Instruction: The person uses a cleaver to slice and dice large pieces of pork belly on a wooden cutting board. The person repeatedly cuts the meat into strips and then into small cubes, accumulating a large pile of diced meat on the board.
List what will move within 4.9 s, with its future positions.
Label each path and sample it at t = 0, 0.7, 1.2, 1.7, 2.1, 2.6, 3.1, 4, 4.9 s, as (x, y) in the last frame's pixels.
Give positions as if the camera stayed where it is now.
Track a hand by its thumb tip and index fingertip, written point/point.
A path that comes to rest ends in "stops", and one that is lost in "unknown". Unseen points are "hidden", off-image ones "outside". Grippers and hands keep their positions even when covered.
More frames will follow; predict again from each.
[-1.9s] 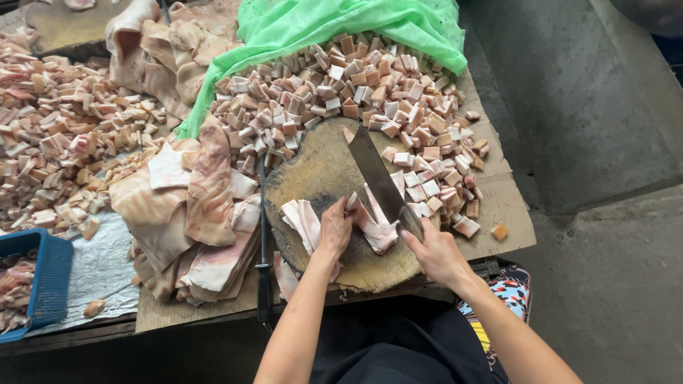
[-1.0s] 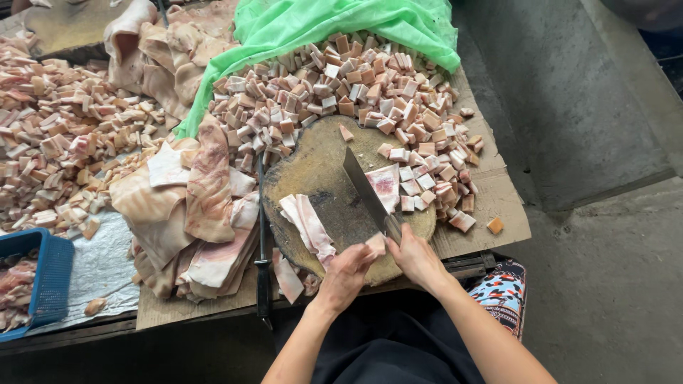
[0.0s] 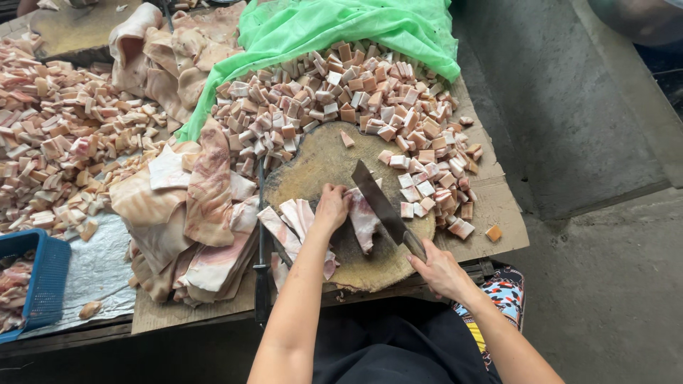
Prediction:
steel cleaver: (384, 209) (419, 130) (364, 202) (374, 195) (368, 212) (377, 219) (411, 209) (383, 197) (368, 196)
triangular pork belly piece: (363, 217) (364, 229) (367, 235) (362, 233) (372, 209) (372, 209) (372, 209) (365, 250) (365, 240)
pink-streaked pork belly strip: hidden hidden hidden hidden (361, 241) (312, 265) (275, 235) stops
left hand: (351, 195)/(345, 186) (330, 213)/(321, 196) (362, 227)/(355, 219) (347, 224)/(347, 213) (347, 230)/(350, 220) (303, 248)/(304, 234) (299, 200)/(289, 184) (352, 250)/(345, 240) (354, 237)/(350, 236)
right hand: (411, 256)/(419, 248) (417, 241)/(424, 234) (386, 247)/(397, 242) (394, 244)/(401, 241) (392, 264)/(404, 254) (396, 266)/(408, 254) (420, 271)/(433, 265) (411, 264)/(419, 255) (391, 260)/(403, 257)

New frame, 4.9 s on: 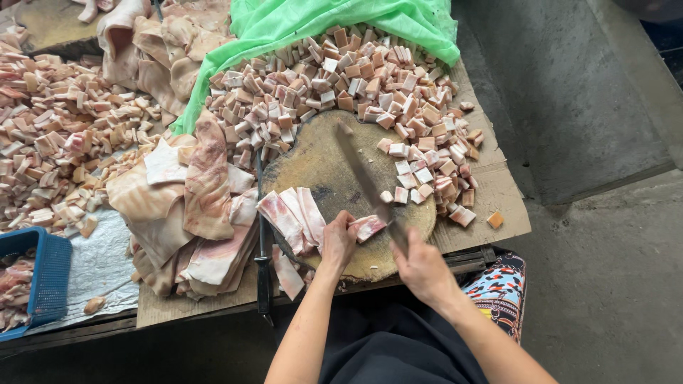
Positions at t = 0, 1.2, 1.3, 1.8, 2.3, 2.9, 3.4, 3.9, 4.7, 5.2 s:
steel cleaver: (368, 183) (357, 195) (362, 190) (356, 229) (404, 204) (408, 153) (392, 187) (385, 199) (384, 159) (368, 196)
long pork belly strip: (313, 218) (313, 218) (313, 218) (314, 227) (355, 208) (363, 228) (354, 230) (357, 229) (364, 227) (363, 229)
left hand: (355, 226)/(351, 225) (357, 231)/(356, 225) (353, 231)/(352, 227) (307, 187)/(295, 180) (347, 205)/(343, 188) (339, 237)/(330, 228) (332, 237)/(329, 230) (341, 235)/(337, 230) (352, 231)/(348, 226) (351, 230)/(349, 227)
right hand: (393, 248)/(405, 244) (380, 240)/(390, 237) (385, 237)/(393, 235) (389, 276)/(399, 266) (417, 256)/(429, 255) (425, 229)/(434, 228) (416, 240)/(425, 240) (410, 245)/(420, 242) (410, 238)/(419, 235) (397, 251)/(405, 245)

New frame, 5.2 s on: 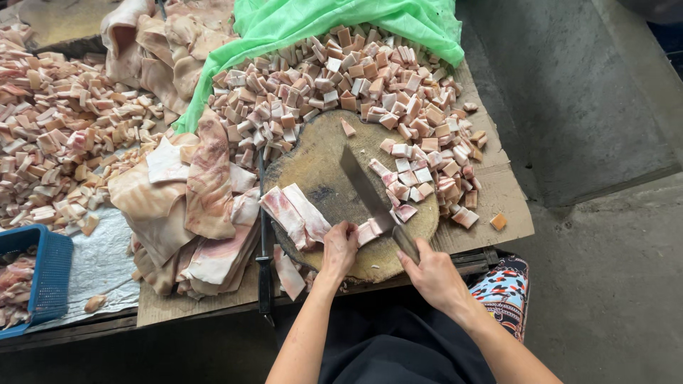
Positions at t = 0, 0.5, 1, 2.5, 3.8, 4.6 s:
steel cleaver: (372, 197) (362, 210) (434, 193) (410, 165) (390, 178) (377, 213)
long pork belly strip: (367, 231) (363, 230) (387, 215) hidden hidden hidden
pale tapered pork belly strip: (307, 211) (307, 211) (307, 211) (370, 240) (374, 234) (368, 232)
left hand: (354, 232)/(353, 228) (356, 235)/(353, 225) (390, 224)/(374, 202) (348, 247)/(339, 241) (360, 237)/(354, 231) (358, 232)/(354, 228)
right hand: (401, 254)/(409, 247) (392, 263)/(403, 261) (436, 255)/(444, 250) (430, 247)/(437, 233) (414, 253)/(422, 245) (401, 266)/(410, 259)

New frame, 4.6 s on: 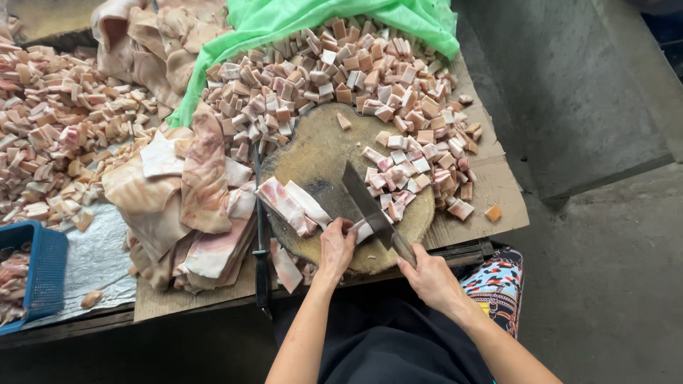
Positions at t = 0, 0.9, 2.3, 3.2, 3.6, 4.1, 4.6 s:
steel cleaver: (372, 210) (409, 185) (426, 196) (382, 204) (371, 207) (373, 165) (371, 159)
white pork belly strip: (307, 203) (307, 203) (356, 221) (358, 233) stops
left hand: (354, 230)/(350, 226) (387, 247)/(358, 217) (349, 211)/(348, 207) (343, 233)/(339, 229) (350, 232)/(346, 230) (353, 230)/(349, 229) (349, 227)/(349, 223)
right hand: (397, 263)/(406, 256) (421, 249)/(430, 240) (431, 252)/(442, 249) (409, 247)/(418, 239) (392, 251)/(404, 240) (396, 245)/(405, 240) (399, 244)/(409, 243)

